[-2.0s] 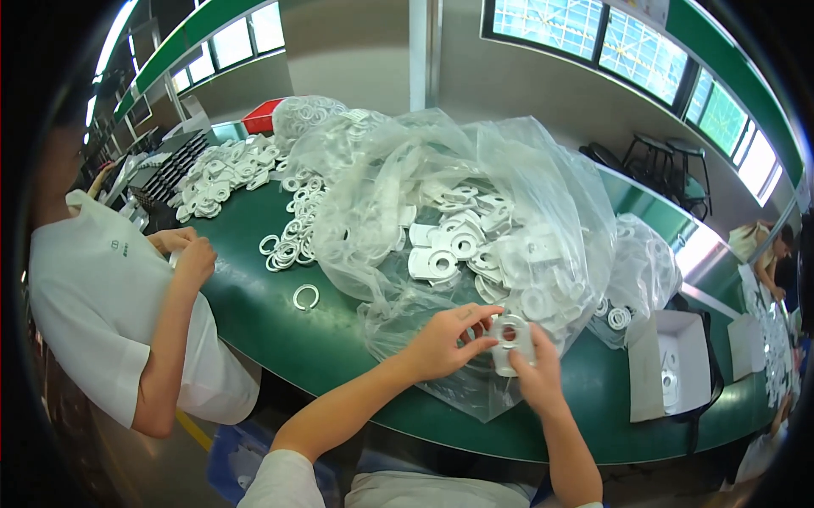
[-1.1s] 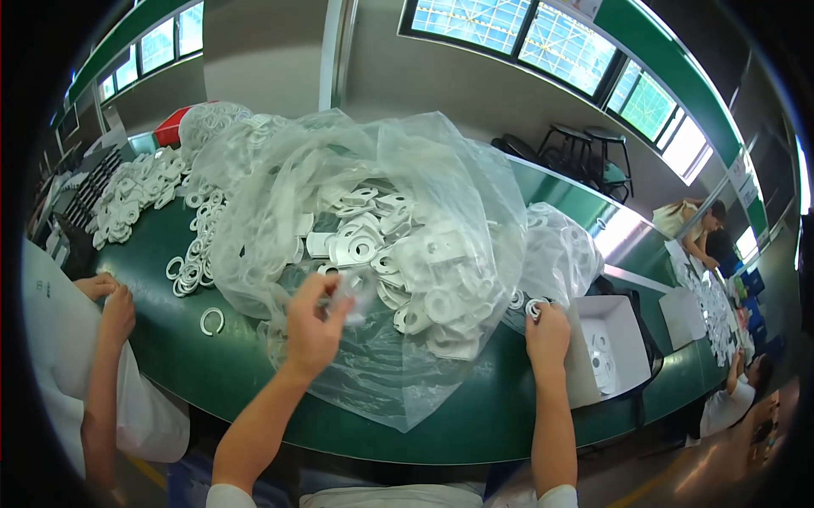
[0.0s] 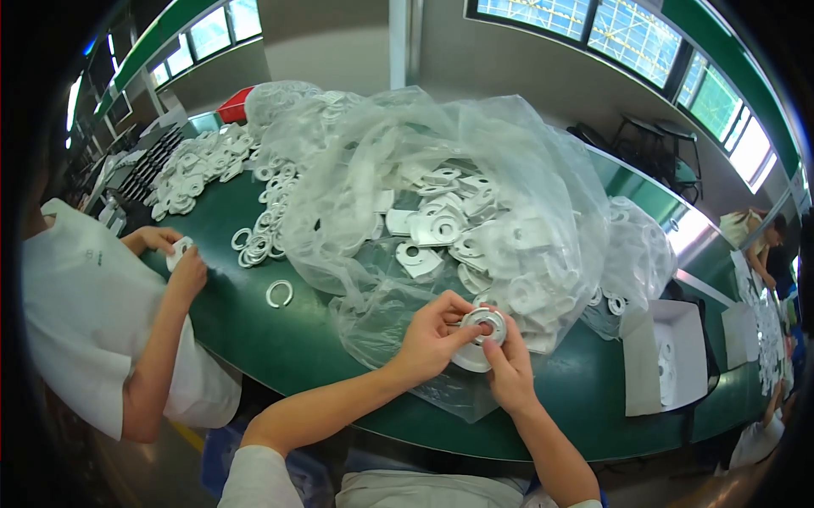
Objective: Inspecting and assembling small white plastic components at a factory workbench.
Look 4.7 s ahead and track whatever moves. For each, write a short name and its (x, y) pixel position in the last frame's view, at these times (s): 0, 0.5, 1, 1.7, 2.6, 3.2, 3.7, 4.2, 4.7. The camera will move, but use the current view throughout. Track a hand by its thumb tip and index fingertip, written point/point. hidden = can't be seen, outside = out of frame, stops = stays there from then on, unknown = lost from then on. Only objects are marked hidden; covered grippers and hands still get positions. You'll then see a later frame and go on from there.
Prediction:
white plastic plate with hole: (477, 343) (482, 362) (472, 371) (476, 362) (485, 354) (500, 351) (497, 359) (497, 367) (494, 372)
small white ring insert: (485, 326) (487, 346) (472, 355) (471, 345) (484, 339) (498, 338) (493, 347) (492, 354) (487, 362)
white C-shaped clip ring: (279, 293) (279, 293) (293, 306) (475, 337) (486, 336) (501, 336) (497, 343) (501, 348) (495, 357)
left hand: (482, 327)/(481, 314) (428, 369)/(429, 356) (295, 315)/(295, 304) (484, 324)/(487, 320) (471, 311)/(477, 302) (481, 334)/(488, 328) (482, 332)/(487, 324) (483, 347)/(496, 339) (474, 355)/(490, 342)
right hand: (485, 342)/(488, 309) (489, 350)/(487, 322) (473, 363)/(465, 333) (476, 379)/(469, 330) (485, 356)/(483, 317) (497, 351)/(494, 324) (506, 337)/(486, 347) (501, 346)/(484, 355) (494, 355)/(480, 362)

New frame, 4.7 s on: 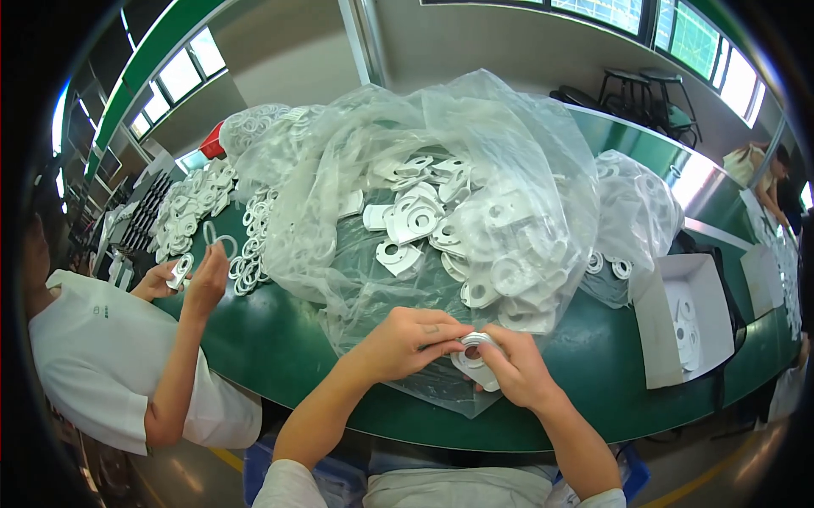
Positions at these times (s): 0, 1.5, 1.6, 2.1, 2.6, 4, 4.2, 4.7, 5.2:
white plastic plate with hole: (478, 362) (475, 346) (473, 345) (710, 300) hidden hidden hidden hidden hidden
small white ring insert: (474, 352) (468, 333) (466, 332) (710, 293) hidden hidden hidden hidden hidden
white C-shaped clip ring: (476, 347) (468, 331) (466, 330) (710, 291) hidden hidden hidden hidden hidden
white plastic plate with hole: (397, 257) (397, 257) (397, 257) (403, 256) (440, 269) (482, 309) (479, 317) (470, 320) (482, 328)
small white ring insert: hidden hidden hidden hidden (596, 261) (500, 312) (496, 317) (475, 303) (484, 313)
left hand: (459, 347)/(473, 331) (461, 319)/(468, 314) (457, 314)/(463, 314) (403, 267)/(397, 257) (403, 266)/(414, 269) (448, 306)/(459, 307) (451, 306)/(462, 292) (460, 313)/(456, 301) (479, 330)/(463, 319)
right hand: (481, 343)/(470, 352) (481, 336)/(464, 324) (472, 353)/(460, 323) (698, 306)/(707, 286) (600, 278)/(604, 270) (491, 326)/(497, 285) (490, 335)/(491, 297) (490, 318)/(486, 293) (494, 306)/(482, 316)

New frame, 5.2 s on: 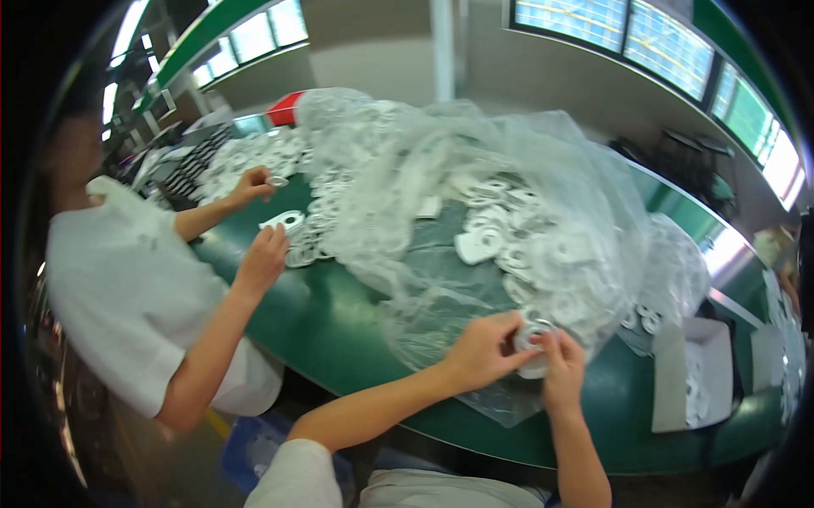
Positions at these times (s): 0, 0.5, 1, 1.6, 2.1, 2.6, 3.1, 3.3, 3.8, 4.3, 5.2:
white plastic plate with hole: (533, 348) (525, 360) (523, 361) (520, 365) (520, 365) (523, 355) (532, 342) (532, 341) (531, 343) (530, 346) (531, 357)
small white ring insert: (535, 335) (527, 346) (523, 347) (518, 351) (518, 351) (519, 340) (529, 329) (529, 327) (529, 330) (526, 333) (527, 345)
white C-shaped clip ring: hidden hidden hidden hidden hidden (475, 281) (526, 321) (526, 320) (530, 325) (527, 328) (527, 344)
tangled bunch of white rings: (309, 241) (309, 241) (328, 246) (327, 265) (335, 282) (344, 295) stops
left hand: (529, 350)/(517, 337) (326, 271)/(323, 264) (333, 248)/(330, 250) (322, 249)/(316, 241) (324, 248)/(322, 252) (469, 283)/(471, 284) (511, 319)/(511, 315) (508, 317)/(509, 313) (513, 325)/(515, 311) (513, 326)/(515, 321) (529, 352)/(534, 326)
right hand: (546, 332)/(532, 339) (535, 337)/(522, 349) (532, 339)/(522, 355) (524, 342)/(518, 359) (525, 341)/(518, 359) (540, 331)/(518, 340) (551, 330)/(526, 323) (545, 333)/(526, 322) (527, 347)/(523, 324) (526, 349)/(522, 330) (547, 333)/(528, 347)

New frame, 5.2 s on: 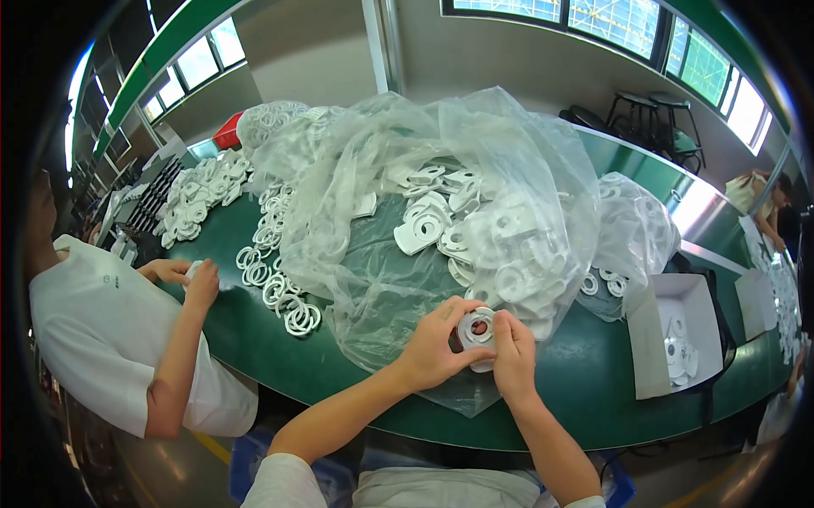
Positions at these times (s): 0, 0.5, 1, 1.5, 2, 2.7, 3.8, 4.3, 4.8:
white plastic plate with hole: (480, 339) (677, 327) hidden hidden hidden hidden hidden hidden hidden
small white ring insert: (478, 328) (677, 321) hidden hidden hidden hidden hidden hidden hidden
white C-shaped clip ring: (478, 326) (677, 320) hidden hidden hidden hidden hidden hidden hidden
white plastic plate with hole: (417, 234) (418, 230) (444, 275) (490, 326) (488, 330) (474, 343) (472, 337) (477, 335) (481, 330)
small white ring insert: hidden hidden hidden (599, 289) (501, 318) (480, 327) (479, 323) (483, 321) (488, 317)
white C-shaped clip ring: hidden hidden hidden hidden hidden hidden (455, 278) (477, 294) (485, 311)
left hand: (481, 335)/(482, 308) (421, 245)/(411, 215) (452, 294)/(437, 248) (493, 350)/(485, 299) (498, 352)/(486, 296) (287, 324)/(283, 312) (438, 276)/(448, 262) (468, 305)/(468, 310) (474, 314)/(468, 318)
right hand: (497, 312)/(481, 330) (684, 313)/(673, 328) (610, 305)/(612, 300) (589, 300)/(601, 283) (498, 331)/(506, 297) (486, 328)/(474, 323) (480, 343)/(473, 317) (478, 346)/(477, 315) (480, 347)/(481, 309)

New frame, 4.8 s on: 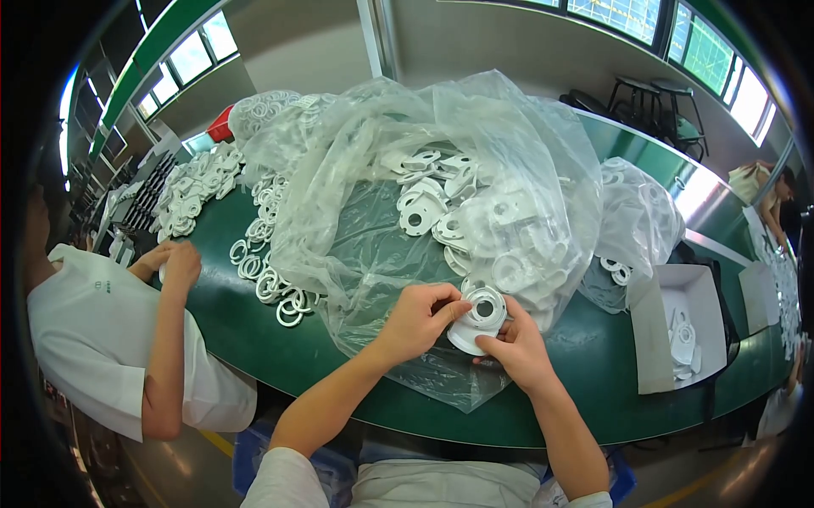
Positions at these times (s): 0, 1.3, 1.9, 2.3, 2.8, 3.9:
left hand: (469, 306)/(463, 310) (467, 308)/(471, 291) (463, 300)/(463, 293) (465, 305)/(465, 297) (467, 309)/(471, 302) (467, 308)/(475, 291)
right hand: (476, 340)/(477, 300) (482, 328)/(481, 302) (473, 339)/(476, 301) (474, 331)/(477, 301) (473, 338)/(478, 294) (485, 317)/(475, 316)

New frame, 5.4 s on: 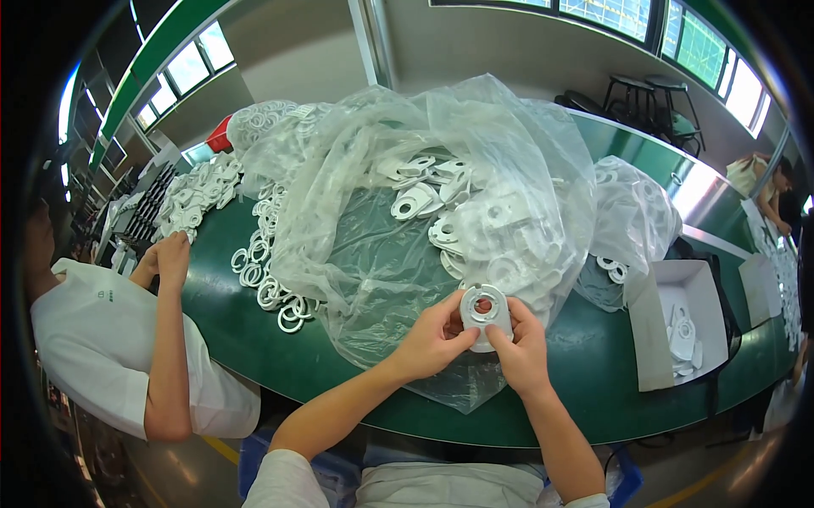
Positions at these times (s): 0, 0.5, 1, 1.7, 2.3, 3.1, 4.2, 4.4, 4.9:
white plastic plate with hole: (485, 317) (495, 316) (688, 335) hidden hidden hidden hidden hidden hidden
small white ring insert: (483, 305) (493, 304) (685, 322) hidden hidden hidden hidden hidden hidden
white C-shaped clip ring: (483, 304) (493, 303) (685, 321) hidden hidden hidden hidden hidden hidden
white plastic plate with hole: hidden hidden hidden hidden hidden hidden (493, 308) (517, 314) (503, 331)
small white ring insert: hidden hidden hidden hidden hidden hidden (607, 267) (614, 268) (500, 312)
left hand: (478, 333)/(483, 301) (482, 328)/(485, 305) (480, 354)/(492, 342) (475, 365)/(488, 358) (494, 363)/(502, 351) (487, 360)/(498, 350) (465, 275)/(466, 272) (504, 302)/(510, 289) (488, 304)/(503, 294)
right hand: (488, 326)/(484, 301) (500, 326)/(499, 301) (681, 344)/(696, 321) (535, 495)/(534, 492) (531, 489)/(529, 486) (519, 507)/(517, 503) (609, 271)/(613, 263) (612, 260)/(614, 259) (511, 299)/(510, 295)

